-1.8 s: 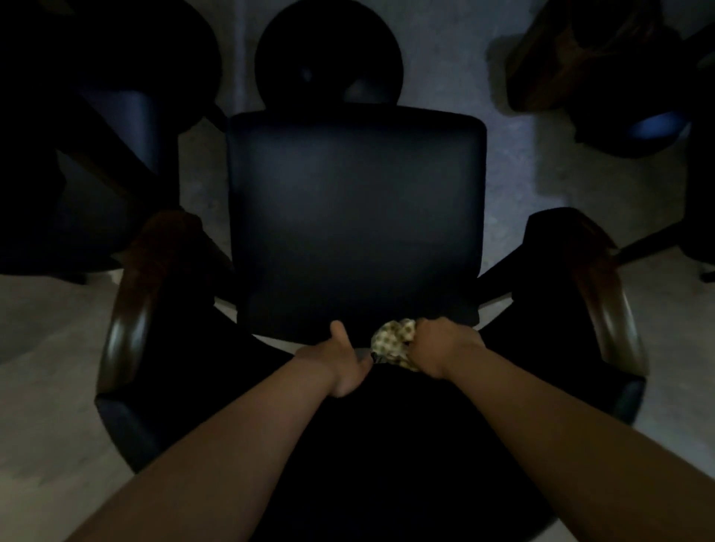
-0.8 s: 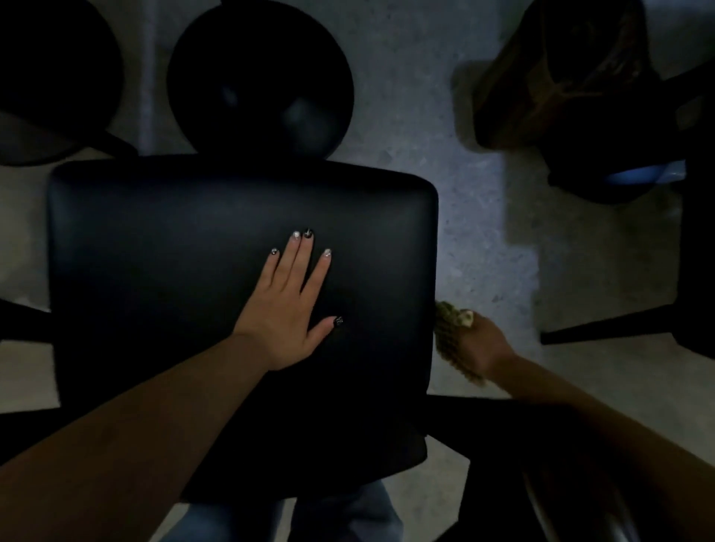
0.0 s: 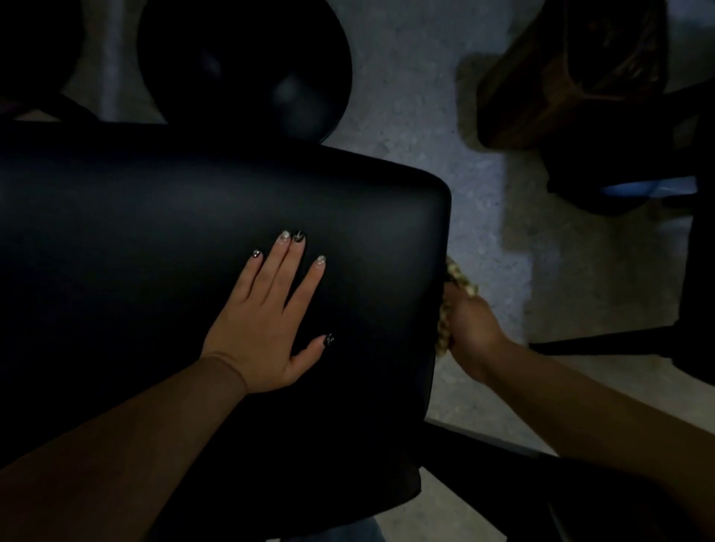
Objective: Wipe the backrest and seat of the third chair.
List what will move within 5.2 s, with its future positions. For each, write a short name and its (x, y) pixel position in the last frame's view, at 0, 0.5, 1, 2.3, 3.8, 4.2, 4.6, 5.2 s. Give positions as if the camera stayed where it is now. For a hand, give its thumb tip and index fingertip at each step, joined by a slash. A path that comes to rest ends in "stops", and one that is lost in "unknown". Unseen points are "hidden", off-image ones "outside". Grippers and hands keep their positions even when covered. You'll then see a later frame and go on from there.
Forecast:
yellow checkered cloth: (452, 300) (382, 145) (189, 107) outside (190, 163) (430, 223) (421, 270) (357, 208)
left hand: (323, 329)/(313, 253) (320, 338)/(311, 260) (96, 269)/(163, 226) outside (153, 320)/(132, 173) stops
right hand: (442, 291)/(428, 306) (369, 146)/(376, 172) (175, 107)/(204, 127) outside (134, 170)/(151, 138) (424, 215)/(444, 188) (421, 268)/(450, 242) (333, 208)/(359, 171)

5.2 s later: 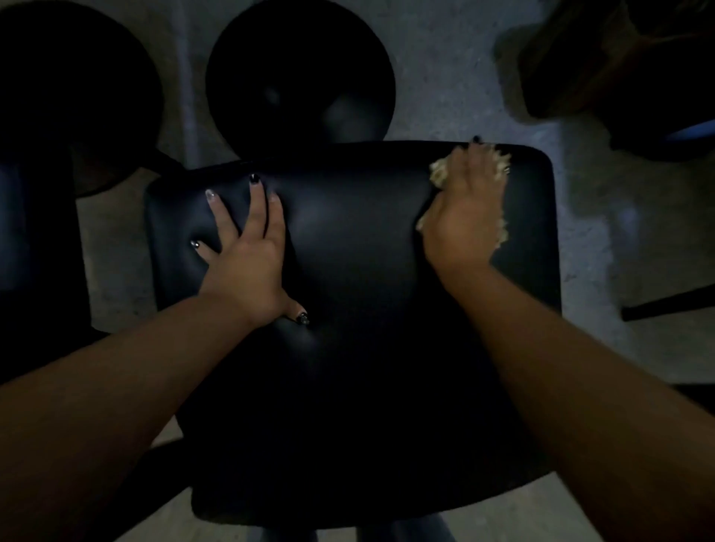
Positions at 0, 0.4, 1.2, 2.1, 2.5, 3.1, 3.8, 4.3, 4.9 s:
yellow checkered cloth: (467, 190) (450, 179) (353, 226) (214, 217) (355, 288) (501, 292) (538, 249) (532, 388) (473, 418)
left hand: (310, 322)/(272, 198) (308, 319)/(273, 196) (300, 319)/(273, 192) (130, 317)/(95, 242) (172, 314)/(158, 228) (284, 312)/(352, 208) (354, 339)/(414, 221) (354, 337)/(416, 220) (351, 332)/(411, 216)
right hand: (448, 194)/(460, 157) (430, 191)/(430, 154) (330, 259)/(330, 201) (184, 236)/(192, 200) (333, 307)/(334, 267) (476, 293)/(498, 265) (543, 251)/(560, 226) (519, 393)/(561, 377) (442, 407)/(498, 411)

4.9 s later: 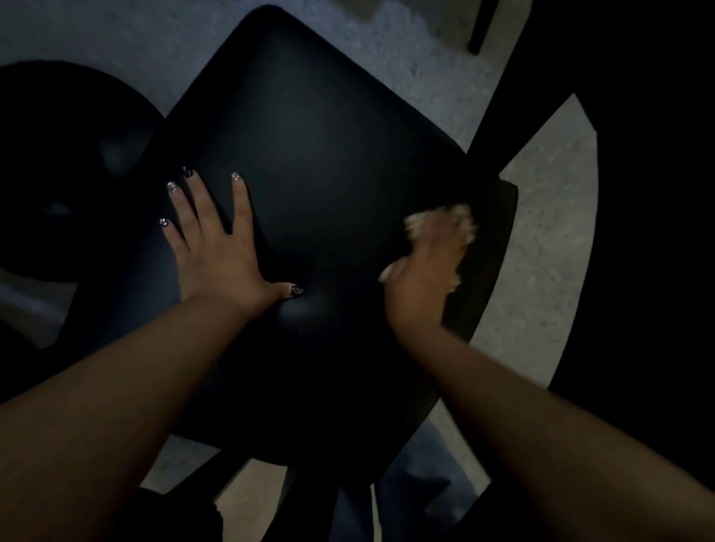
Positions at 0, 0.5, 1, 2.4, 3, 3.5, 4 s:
yellow checkered cloth: (436, 240) (394, 157) (394, 170) (424, 355) (470, 241) (365, 400) (357, 241)
left hand: (304, 290)/(234, 172) (300, 294)/(237, 176) (245, 336)/(231, 199) (240, 330)/(220, 206) (239, 330)/(219, 206) (237, 338)/(165, 250) (237, 405)/(162, 297)
right hand: (412, 258)/(445, 217) (384, 175)/(392, 137) (388, 196)/(383, 149) (412, 353)/(431, 354) (462, 235)/(488, 190) (367, 427)/(335, 390) (352, 235)/(344, 247)

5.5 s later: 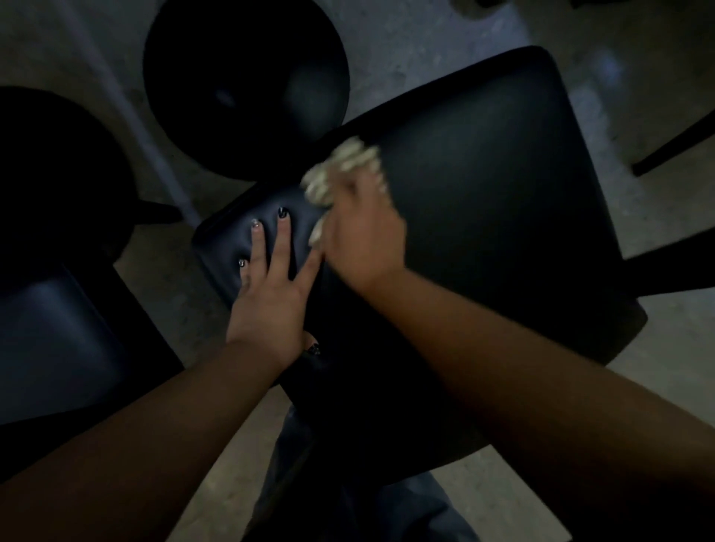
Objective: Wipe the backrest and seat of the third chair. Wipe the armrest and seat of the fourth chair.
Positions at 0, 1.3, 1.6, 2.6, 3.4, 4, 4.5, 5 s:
yellow checkered cloth: (341, 184) outside outside outside outside hidden hidden hidden
black padded chair with wooden armrests: (447, 291) (447, 291) (447, 291) (416, 307) (390, 248) (412, 234) stops
left hand: (319, 336)/(319, 233) outside/(624, 313) outside outside outside/(693, 294) unknown
right hand: (337, 209)/(339, 170) outside outside outside outside unknown

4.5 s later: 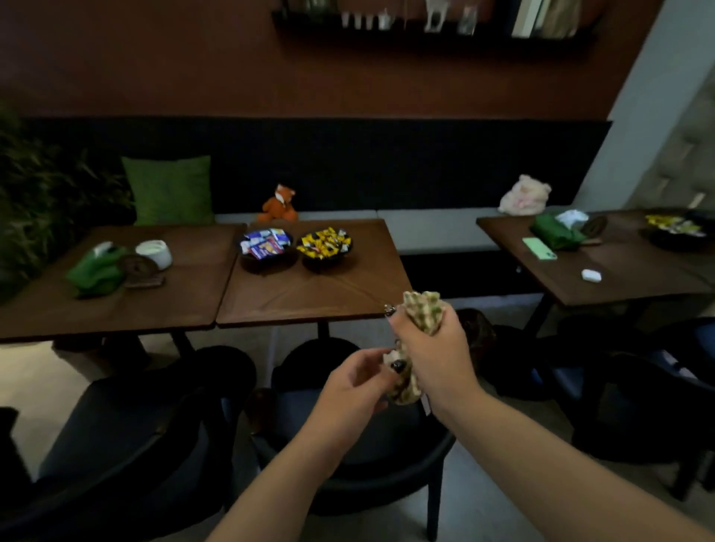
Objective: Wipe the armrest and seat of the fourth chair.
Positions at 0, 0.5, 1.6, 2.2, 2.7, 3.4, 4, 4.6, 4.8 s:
yellow checkered cloth: (416, 335) (290, 522) hidden hidden hidden hidden hidden outside outside
left hand: (392, 367)/(398, 354) (234, 459)/(249, 464) unknown
right hand: (391, 311)/(407, 303) (288, 466)/(366, 356) unknown

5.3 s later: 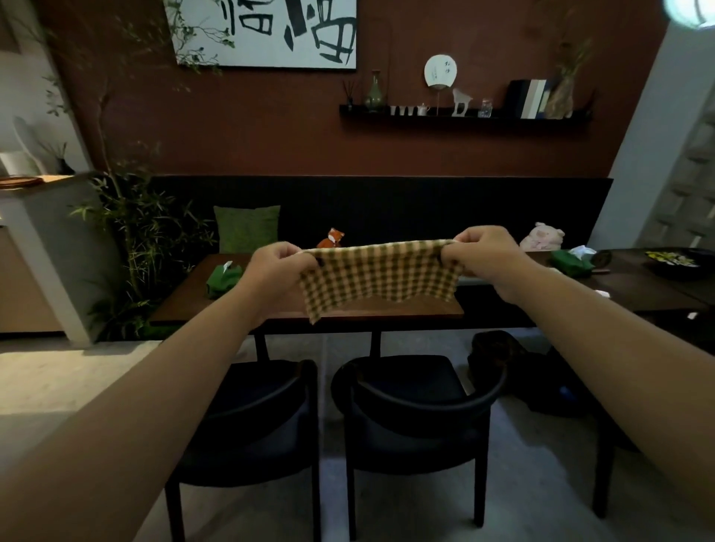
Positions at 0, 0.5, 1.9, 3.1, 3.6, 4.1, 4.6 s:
yellow checkered cloth: (380, 275) (370, 346) (289, 364) (299, 365) (301, 363) (298, 366) (314, 361)
left hand: (315, 260)/(314, 261) (347, 303)/(369, 313) (280, 363)/(286, 363) (287, 378)/(293, 379) (297, 375)/(305, 381) (300, 371)/(309, 376) (297, 368)/(309, 378)
right hand: (437, 255)/(442, 252) (363, 310)/(364, 303) (280, 366)/(285, 361) (298, 362)/(298, 369) (302, 359)/(299, 363) (297, 366)/(299, 357) (314, 363)/(308, 366)

